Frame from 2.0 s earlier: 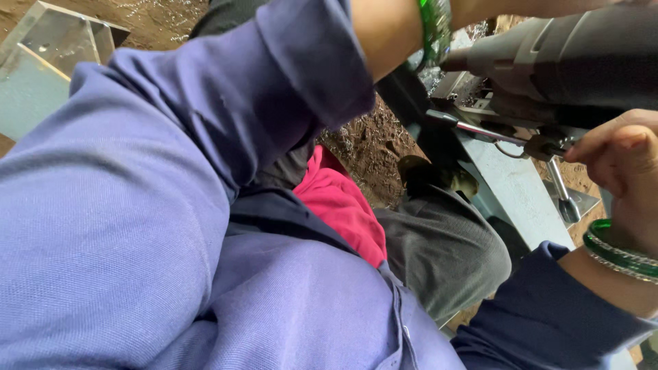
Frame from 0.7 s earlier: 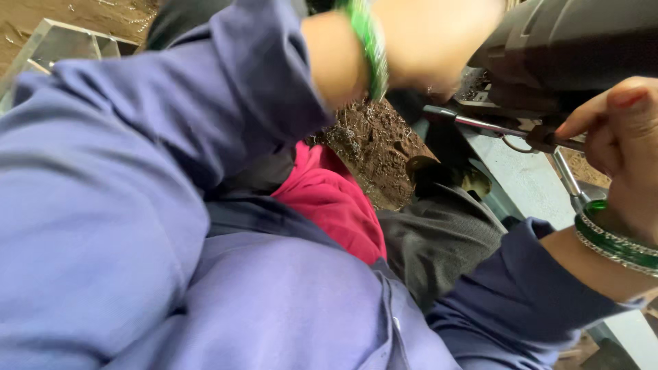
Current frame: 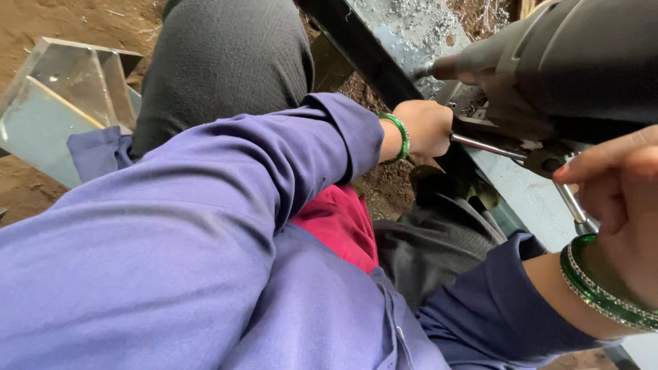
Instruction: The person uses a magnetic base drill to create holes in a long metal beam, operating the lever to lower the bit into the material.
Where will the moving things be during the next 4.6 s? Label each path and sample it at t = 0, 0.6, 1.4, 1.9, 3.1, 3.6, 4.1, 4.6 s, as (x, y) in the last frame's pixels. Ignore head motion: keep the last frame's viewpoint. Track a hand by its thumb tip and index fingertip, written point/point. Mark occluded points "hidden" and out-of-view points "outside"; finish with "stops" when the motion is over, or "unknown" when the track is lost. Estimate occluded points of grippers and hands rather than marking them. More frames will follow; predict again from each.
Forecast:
left hand: (440, 138)/(442, 139) (444, 149)/(432, 144) (441, 149)/(430, 149) (441, 152)/(430, 149) (441, 154)/(431, 151) (442, 154)/(432, 151) (434, 157)/(434, 124) (450, 149)/(438, 135)
right hand: (647, 155)/(574, 171) (635, 180)/(553, 181) (636, 179)/(558, 178) (612, 163)/(549, 176) (599, 146)/(545, 175) (635, 141)/(562, 171) outside/(591, 171) (648, 126)/(572, 170)

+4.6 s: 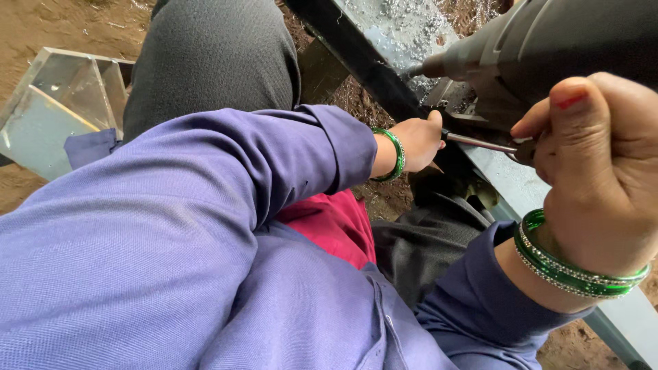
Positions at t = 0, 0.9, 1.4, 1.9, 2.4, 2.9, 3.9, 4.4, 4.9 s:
three-spoke drill feed handle: (524, 152) (521, 147) (537, 155) (526, 155) (517, 153) (507, 153) (530, 168) (527, 167) (527, 158)
left hand: (441, 140)/(428, 129) (422, 156)/(422, 142) (350, 183)/(344, 180) (394, 161)/(420, 121) (412, 180)/(448, 129) (409, 184)/(448, 130) (429, 151)/(428, 146) (430, 154)/(428, 150) (620, 156)/(572, 123)
right hand: (579, 88)/(532, 137) (600, 75)/(538, 128) (596, 83)/(543, 122) (599, 98)/(543, 136) (584, 86)/(539, 129) (559, 81)/(520, 121) (643, 235)/(586, 230) (643, 255)/(612, 243) (652, 257)/(627, 258)

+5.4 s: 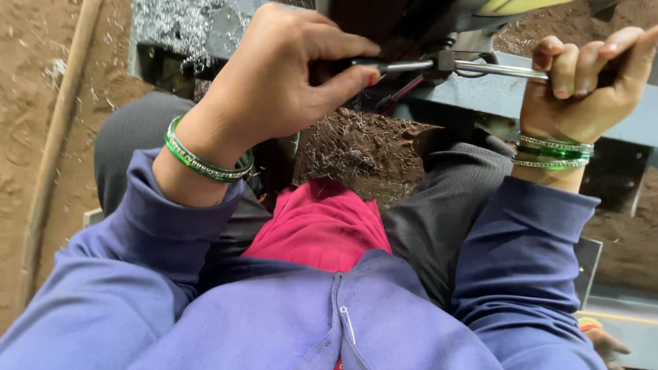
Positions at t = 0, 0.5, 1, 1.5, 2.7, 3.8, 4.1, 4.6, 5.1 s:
three-spoke drill feed handle: (444, 64) (463, 63) (472, 67) (471, 67) (472, 71) (471, 74) stops
left hand: (368, 79)/(370, 52) (379, 73)/(389, 48) (371, 76)/(384, 59) (362, 75)/(377, 58) (360, 74)/(372, 61) (357, 83)/(370, 66) (358, 85)/(373, 68) (354, 91)/(370, 74) (351, 91)/(367, 74)
right hand: outside/(606, 72) outside/(602, 82) (655, 49)/(604, 86) (649, 53)/(602, 89) (652, 59)/(594, 104) (656, 61)/(594, 108) outside/(601, 108) (653, 65)/(602, 104) (654, 58)/(604, 97)

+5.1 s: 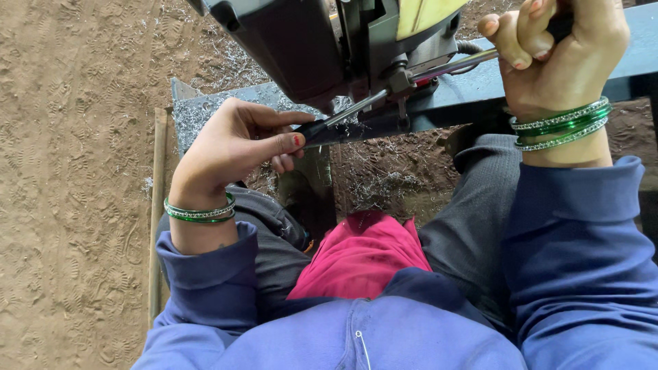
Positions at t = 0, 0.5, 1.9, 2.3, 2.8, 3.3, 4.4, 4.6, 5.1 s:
left hand: (299, 141)/(312, 120) (298, 142)/(310, 122) (326, 136)/(308, 136) (333, 114)/(304, 141) (318, 105)/(304, 135) (317, 106)/(307, 136) (318, 107)/(309, 139) stops
right hand: outside/(549, 39) outside/(548, 37) outside/(521, 50) outside/(526, 50) outside/(512, 49) outside/(510, 48) (508, 10)/(509, 46) (530, 5)/(520, 40) (512, 13)/(512, 45)

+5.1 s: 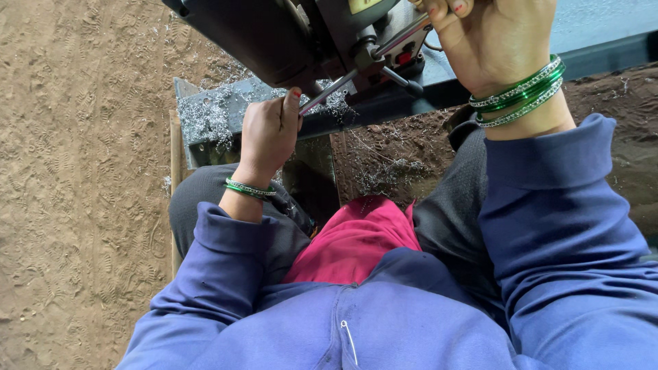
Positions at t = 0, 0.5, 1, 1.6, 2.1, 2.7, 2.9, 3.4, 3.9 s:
three-spoke drill feed handle: (366, 61) (367, 60) (367, 60) (371, 63) (382, 52) (400, 43) (408, 39) (397, 34) (390, 28)
left hand: (296, 90)/(295, 126) (296, 91)/(297, 127) (297, 92)/(298, 128) (314, 100)/(318, 134) (313, 101)/(309, 107) (312, 132)/(307, 132) (323, 150)/(312, 154) (316, 114)/(301, 69) (341, 84)/(311, 71)
right hand: outside/(469, 7) outside/(467, 9) outside/(466, 18) outside/(387, 29) (470, 73)/(462, 69) (412, 121)/(409, 86) (344, 154)/(320, 116) (344, 142)/(314, 100) (428, 79)/(433, 49)

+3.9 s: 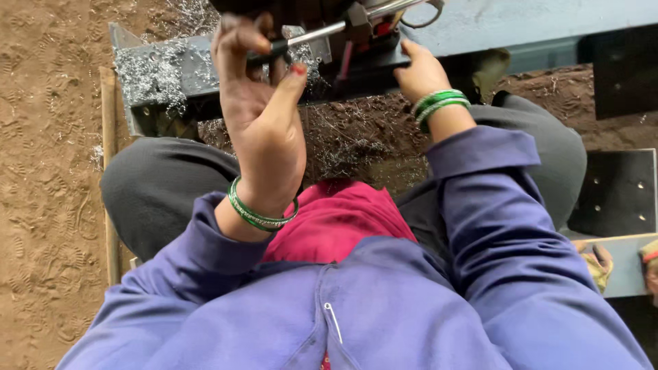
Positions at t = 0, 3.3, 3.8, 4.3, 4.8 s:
right hand: (396, 71)/(403, 40) (296, 172)/(296, 162) (243, 188)/(241, 173) (249, 149)/(246, 144) (264, 149)/(267, 147)

